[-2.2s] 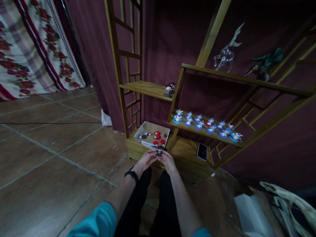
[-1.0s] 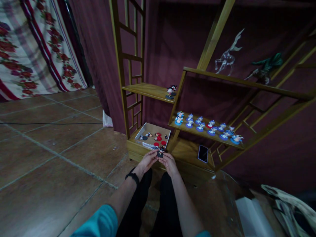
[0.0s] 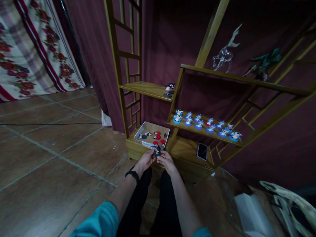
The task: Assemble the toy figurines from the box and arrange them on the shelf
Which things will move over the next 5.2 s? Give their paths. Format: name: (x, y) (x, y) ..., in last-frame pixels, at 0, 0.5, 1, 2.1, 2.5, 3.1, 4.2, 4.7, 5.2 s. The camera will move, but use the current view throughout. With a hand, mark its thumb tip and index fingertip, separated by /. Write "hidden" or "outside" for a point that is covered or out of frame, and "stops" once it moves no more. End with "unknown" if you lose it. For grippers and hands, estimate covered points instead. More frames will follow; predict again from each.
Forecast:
left hand: (155, 150)/(156, 151) (155, 150)/(156, 151) (156, 151)/(157, 150) (158, 154)/(158, 150) (159, 156)/(158, 150) (159, 155)/(159, 150) (159, 156)/(159, 149) (157, 154)/(158, 149) (156, 154)/(158, 149)

